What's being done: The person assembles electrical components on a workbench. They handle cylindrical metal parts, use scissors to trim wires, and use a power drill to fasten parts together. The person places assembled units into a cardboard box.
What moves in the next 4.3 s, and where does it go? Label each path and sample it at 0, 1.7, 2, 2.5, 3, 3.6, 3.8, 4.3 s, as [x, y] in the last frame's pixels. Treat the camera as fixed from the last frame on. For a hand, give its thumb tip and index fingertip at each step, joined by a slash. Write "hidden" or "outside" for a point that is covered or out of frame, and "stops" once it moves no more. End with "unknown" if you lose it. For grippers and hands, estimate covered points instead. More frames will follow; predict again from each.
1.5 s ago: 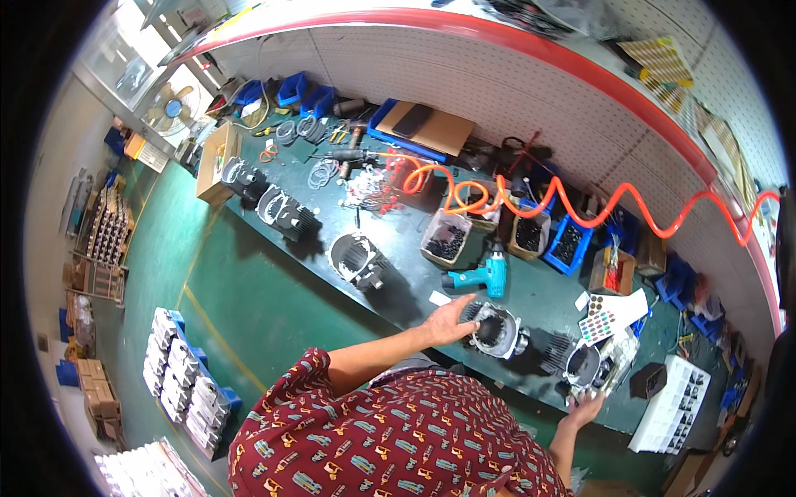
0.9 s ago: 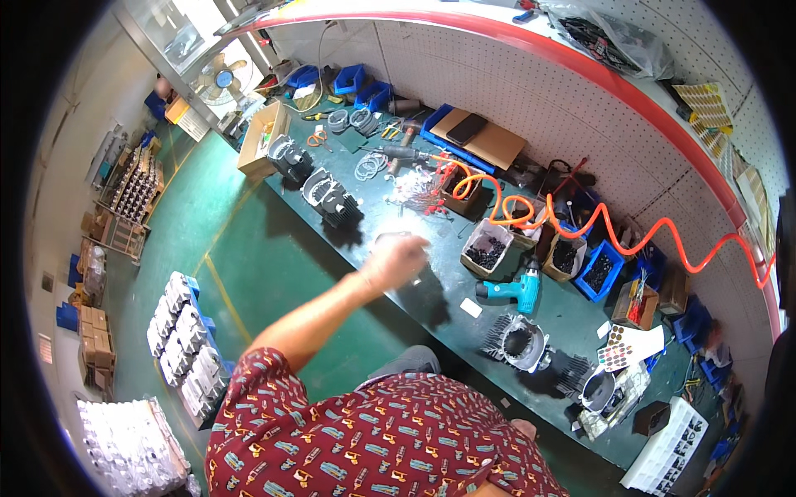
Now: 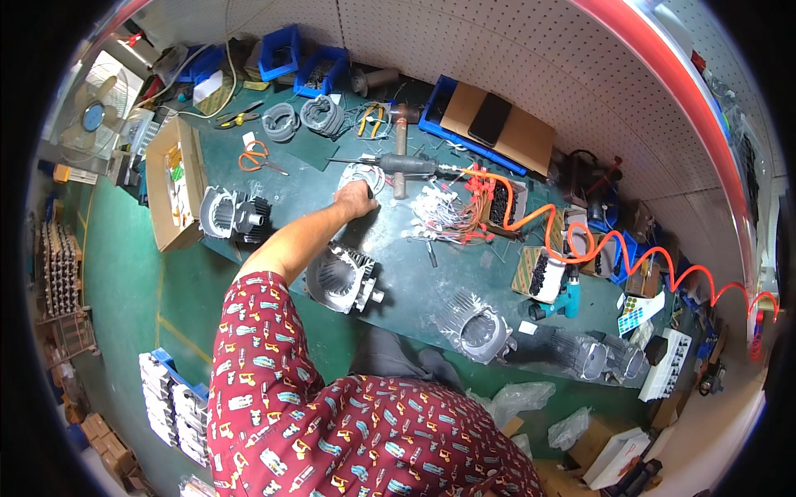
bunch of thin gray ring gaskets: [361, 181] [355, 179] [351, 289] [298, 266] [260, 258] [289, 253] stops
thin gray ring gasket: hidden hidden hidden hidden [233, 250] [232, 212] stops
left hand: [376, 204]/[365, 194] [316, 204]/[318, 200] [314, 318]/[329, 317] [248, 270]/[257, 246] [208, 245]/[214, 228] [212, 207]/[221, 192] stops
right hand: [457, 389]/[457, 392] [465, 340]/[453, 334] [373, 303]/[361, 286] [294, 278]/[302, 266] [258, 255]/[266, 246] [292, 257]/[292, 253] [288, 260]/[288, 254] [288, 268]/[290, 258]

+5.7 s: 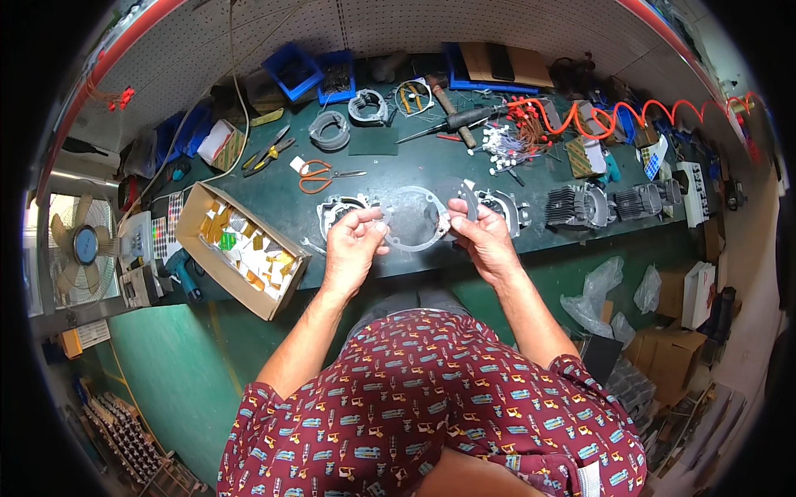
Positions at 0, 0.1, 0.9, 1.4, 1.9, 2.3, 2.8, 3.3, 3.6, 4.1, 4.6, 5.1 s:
bunch of thin gray ring gaskets: [468, 206] [468, 203] [464, 204] [464, 207] [465, 212] [467, 211] [466, 211] [458, 220] [419, 249] [502, 311] [539, 329] [532, 321]
thin gray ring gasket: [412, 219] [414, 217] [417, 218] [418, 221] [420, 223] [424, 243] [427, 248] [423, 229] [393, 261] [418, 334] [425, 276] hidden
left hand: [383, 224]/[381, 212] [384, 223]/[382, 210] [392, 221]/[392, 227] [388, 223]/[394, 226] [394, 237]/[396, 235] [387, 249]/[394, 241] [391, 254]/[394, 245] [392, 251]/[387, 241] [374, 284]/[368, 276] [404, 340]/[407, 340] [421, 286]/[422, 293] [506, 330]/[508, 319]
right hand: [453, 220]/[449, 203] [451, 221]/[452, 195] [450, 218]/[452, 207] [451, 215]/[451, 212] [453, 220]/[452, 217] [451, 234]/[453, 222] [453, 236]/[454, 222] [446, 243]/[448, 232] [429, 270]/[427, 257] [502, 311]/[500, 303] [542, 333]/[537, 323] [546, 326]/[530, 320]

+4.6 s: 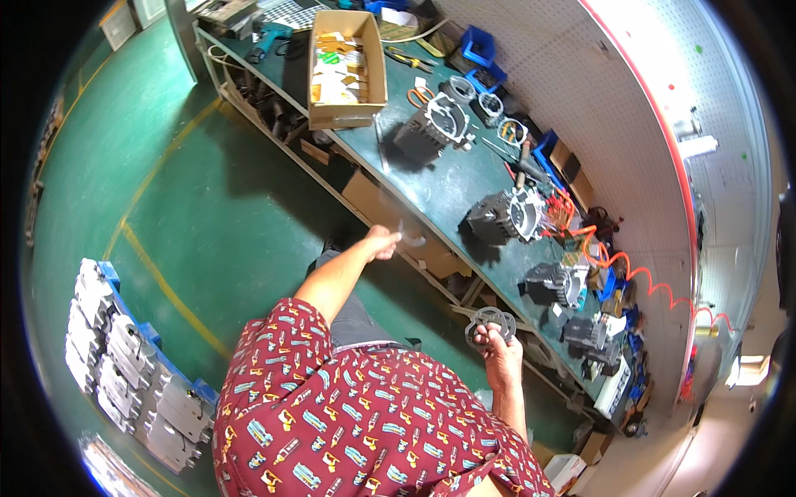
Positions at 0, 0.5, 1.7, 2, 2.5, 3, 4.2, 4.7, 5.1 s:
bunch of thin gray ring gaskets: [490, 329] [503, 315] [530, 263] [531, 264] [557, 264] [581, 266] [563, 288] [567, 287] [549, 284]
thin gray ring gasket: hidden hidden [509, 222] [511, 222] [517, 221] [525, 216] stops
left hand: [398, 240]/[394, 245] [471, 301]/[473, 299] [504, 209]/[511, 205] [505, 210]/[514, 205] [512, 203]/[520, 199] [559, 250]/[565, 247] [558, 275]/[560, 273] [555, 277]/[566, 262] [536, 274]/[550, 258]
right hand: [493, 332]/[490, 325] [505, 323]/[490, 312] [519, 258]/[515, 255] [519, 258]/[514, 255] [548, 275]/[539, 264] [574, 286]/[569, 271] [557, 307]/[556, 304] [563, 292]/[570, 287] [548, 290]/[554, 284]

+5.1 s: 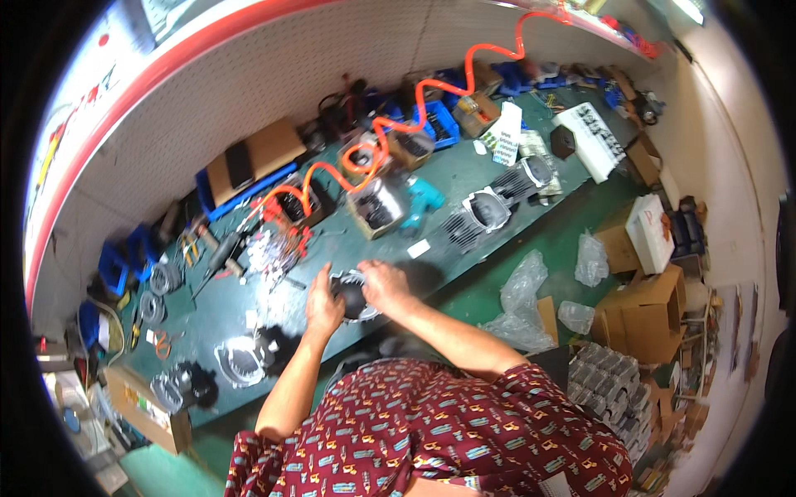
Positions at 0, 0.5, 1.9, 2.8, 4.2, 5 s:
left hand: [339, 297]/[328, 263] [337, 299]/[320, 269] [486, 229]/[462, 190] [443, 268]/[429, 258] [528, 178]/[526, 173] [484, 211]/[473, 195]
right hand: [367, 285]/[365, 267] [361, 286]/[358, 267] [534, 304]/[533, 305] [533, 281]/[531, 284] [552, 248]/[551, 250] [547, 236]/[544, 237]

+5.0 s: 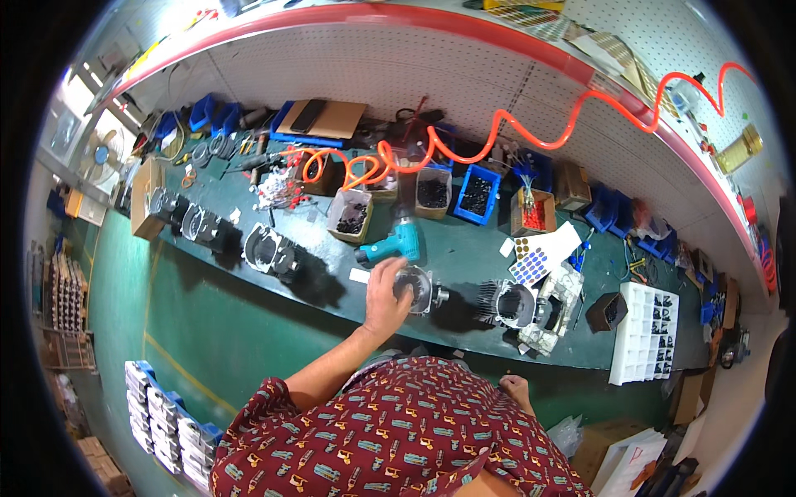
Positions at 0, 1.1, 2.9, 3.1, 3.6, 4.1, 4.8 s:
left hand: [406, 286]/[403, 262] [390, 288]/[382, 274] [215, 196]/[216, 195] [210, 194]/[212, 201] [147, 180]/[150, 173] [189, 185]/[192, 178] [176, 189]/[179, 185]
right hand: [502, 380]/[500, 380] [496, 358]/[494, 360] [387, 342]/[385, 343] [358, 336]/[355, 337] [338, 355]/[334, 357] [331, 377]/[337, 393] [200, 164]/[211, 155]

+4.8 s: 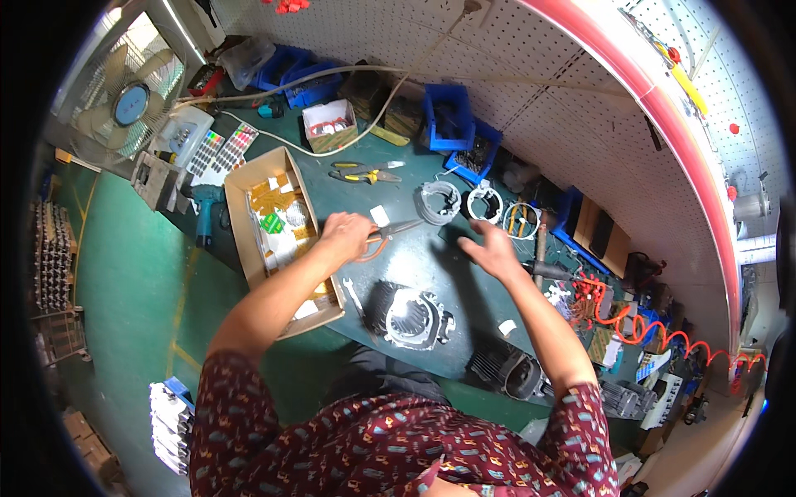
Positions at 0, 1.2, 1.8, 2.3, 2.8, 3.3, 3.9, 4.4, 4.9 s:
orange-handled scissors: [381, 236] [427, 228] [434, 219] [465, 257] [497, 274] [503, 293] [496, 304] [494, 308] [518, 290]
thick tied stack of gray gaskets: [438, 201] [498, 200] [514, 214] [564, 218] [586, 224] [593, 236] [601, 250] [614, 250] [611, 258]
left hand: [363, 244]/[364, 233] [425, 248]/[424, 216] [430, 249]/[431, 216] [449, 288]/[460, 251] [497, 315]/[496, 276] [493, 343]/[496, 302] [469, 363]/[488, 317] [484, 367]/[501, 325] [521, 364]/[555, 321]
right hand: [464, 241]/[474, 225] [468, 211]/[466, 202] [527, 213]/[518, 196] [599, 239]/[570, 213] [619, 257]/[601, 224] [624, 273]/[605, 232] [633, 285]/[611, 247] [637, 292]/[618, 249] [632, 304]/[614, 269]

